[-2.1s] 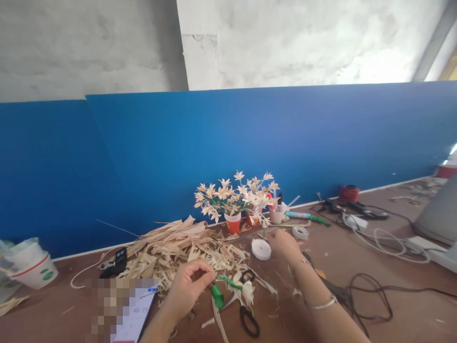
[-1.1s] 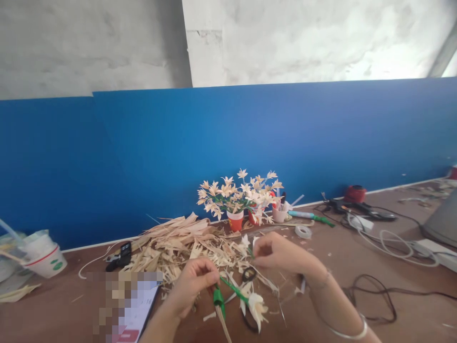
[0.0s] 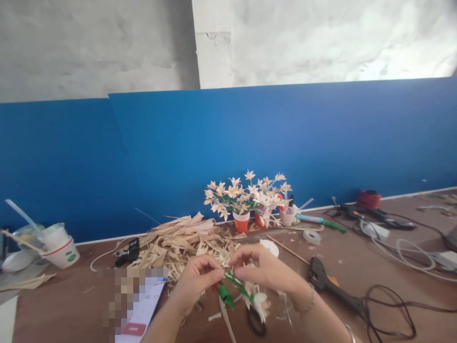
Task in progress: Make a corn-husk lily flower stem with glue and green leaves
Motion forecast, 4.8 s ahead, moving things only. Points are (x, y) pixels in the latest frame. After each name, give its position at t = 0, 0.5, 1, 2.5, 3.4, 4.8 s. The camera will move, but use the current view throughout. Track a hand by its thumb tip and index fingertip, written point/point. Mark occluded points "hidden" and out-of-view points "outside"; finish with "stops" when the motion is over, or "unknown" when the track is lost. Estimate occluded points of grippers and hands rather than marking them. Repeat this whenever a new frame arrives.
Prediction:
corn-husk lily stem wrapped in green tape: (240, 287) (236, 283) (230, 273) (229, 282) (224, 268) (226, 272)
left hand: (227, 272)/(221, 277) (228, 271)/(223, 276) (224, 264)/(221, 270) (220, 276)/(223, 276) (224, 264)/(221, 260) (225, 266)/(221, 270)
right hand: (238, 270)/(230, 268) (235, 273)/(231, 279) (228, 271)/(228, 272) (227, 283)/(225, 289) (229, 261)/(224, 267) (228, 268)/(227, 273)

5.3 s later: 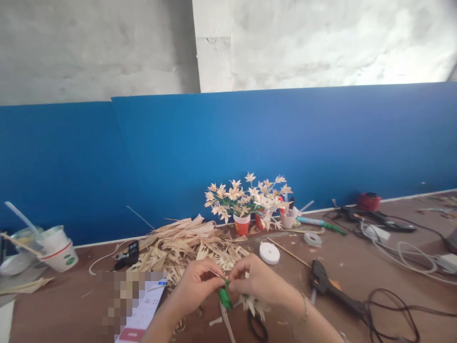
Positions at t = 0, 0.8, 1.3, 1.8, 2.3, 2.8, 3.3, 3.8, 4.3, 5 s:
corn-husk lily stem wrapped in green tape: (233, 288) (224, 272) (223, 272) (230, 272) (230, 281) (226, 267) (240, 291) (229, 274) (237, 299) (229, 279)
left hand: (225, 280)/(225, 282) (224, 271)/(218, 273) (219, 276)/(217, 273) (220, 270)/(221, 270) (225, 273)/(220, 280) (223, 264)/(221, 267) (223, 270)/(219, 274) (224, 271)/(222, 271) (224, 277)/(223, 282) (221, 280)/(223, 280)
right hand: (232, 286)/(229, 292) (230, 267)/(229, 274) (231, 264)/(229, 273) (231, 271)/(228, 276) (227, 287)/(226, 280) (232, 262)/(230, 272) (227, 282)/(229, 287) (231, 274)/(226, 278) (227, 292)/(225, 288) (229, 283)/(230, 286)

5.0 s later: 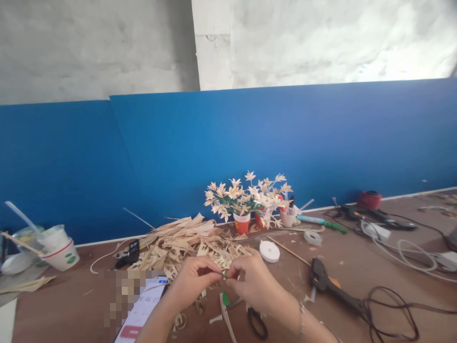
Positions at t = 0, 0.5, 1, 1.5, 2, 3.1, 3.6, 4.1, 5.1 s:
corn-husk lily stem wrapped in green tape: (228, 277) (232, 287) (225, 270) (236, 285) (226, 269) (229, 268) (229, 272) (238, 286) (226, 265)
left hand: (221, 278)/(223, 278) (225, 276)/(222, 279) (224, 267)/(219, 269) (225, 274)/(222, 273) (226, 265)/(223, 268) (226, 265)/(223, 267) (223, 269)/(223, 267) (224, 269)/(222, 270) (227, 266)/(224, 269)
right hand: (229, 282)/(230, 284) (226, 287)/(225, 283) (230, 265)/(228, 273) (227, 280)/(227, 282) (230, 262)/(229, 270) (232, 267)/(229, 273) (231, 271)/(229, 279) (229, 279)/(228, 282) (230, 261)/(230, 268)

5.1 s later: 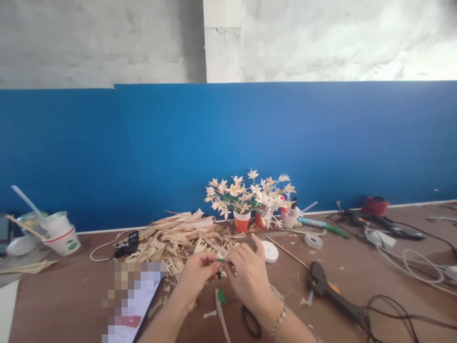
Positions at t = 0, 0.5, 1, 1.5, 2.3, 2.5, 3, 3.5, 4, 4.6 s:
corn-husk lily stem wrapped in green tape: (224, 262) (225, 264) (238, 283) (228, 271) (236, 284) (226, 271) (233, 278) (229, 269) (225, 254) (230, 283)
left hand: (224, 263)/(221, 266) (223, 264)/(220, 265) (226, 271)/(222, 270) (228, 266)/(223, 270) (224, 275)/(225, 273) (223, 270)/(223, 269) (222, 265)/(213, 266) (219, 261)/(221, 265) (220, 258)/(221, 261) (225, 264)/(223, 271)
right hand: (228, 258)/(227, 265) (228, 265)/(226, 268) (227, 279)/(229, 280) (232, 274)/(227, 274) (229, 279)/(229, 285) (230, 274)/(227, 274) (225, 274)/(228, 277) (224, 266)/(224, 268) (222, 263)/(219, 268) (233, 256)/(223, 250)

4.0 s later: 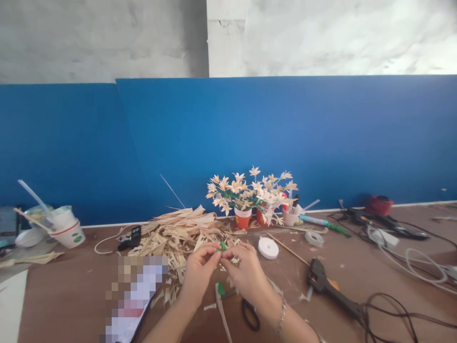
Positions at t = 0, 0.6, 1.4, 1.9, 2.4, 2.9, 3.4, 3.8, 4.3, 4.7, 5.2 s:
corn-husk lily stem wrapped in green tape: (226, 250) (230, 277) (228, 277) (225, 274) (224, 266) (224, 263) (226, 257) (236, 265) (230, 301) (228, 311) (220, 303)
black hot glue gun: (328, 287) (328, 287) (328, 287) (328, 287) (328, 287) (328, 287) (328, 287) (328, 287) (319, 278) (322, 265) (279, 287)
left hand: (220, 253)/(222, 256) (225, 259)/(224, 266) (230, 263)/(224, 267) (231, 261)/(226, 265) (226, 261)/(225, 260) (222, 261)/(227, 262) (219, 259)/(224, 258) (225, 262)/(228, 262) (241, 280)/(241, 285) (241, 296)/(240, 300) (230, 286)/(231, 289)
right hand: (222, 259)/(220, 263) (234, 252)/(224, 245) (232, 258)/(230, 266) (234, 260)/(231, 266) (231, 259)/(227, 261) (230, 258)/(228, 263) (231, 262)/(228, 264) (262, 280)/(254, 279) (341, 294)/(327, 279) (323, 270)/(318, 262) (275, 287)/(272, 282)

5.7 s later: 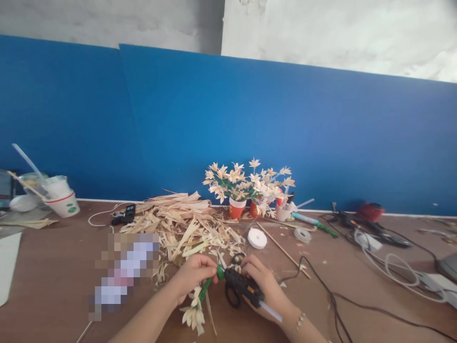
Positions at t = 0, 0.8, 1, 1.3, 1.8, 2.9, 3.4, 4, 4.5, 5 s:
corn-husk lily stem wrapped in green tape: (206, 286) (206, 287) (206, 286) (206, 286) (206, 287) (207, 285) (208, 292) (213, 277) (219, 257) (216, 241)
black hot glue gun: (242, 285) (242, 287) (242, 286) (241, 288) (240, 288) (283, 260) (298, 265) stops
left hand: (218, 270)/(218, 274) (219, 271)/(218, 274) (219, 271)/(218, 273) (218, 270)/(217, 274) (218, 271)/(219, 275) (220, 270)/(219, 274) (223, 275)/(221, 278) (220, 266)/(222, 271) (216, 252)/(222, 254) (212, 239)/(216, 240)
right hand: (247, 291)/(244, 284) (247, 292)/(245, 285) (246, 291)/(244, 283) (247, 292)/(245, 285) (246, 291)/(244, 285) (287, 275)/(284, 265) (273, 263)/(267, 258) (223, 270)/(223, 274) (221, 255)/(221, 258) (217, 239)/(218, 242)

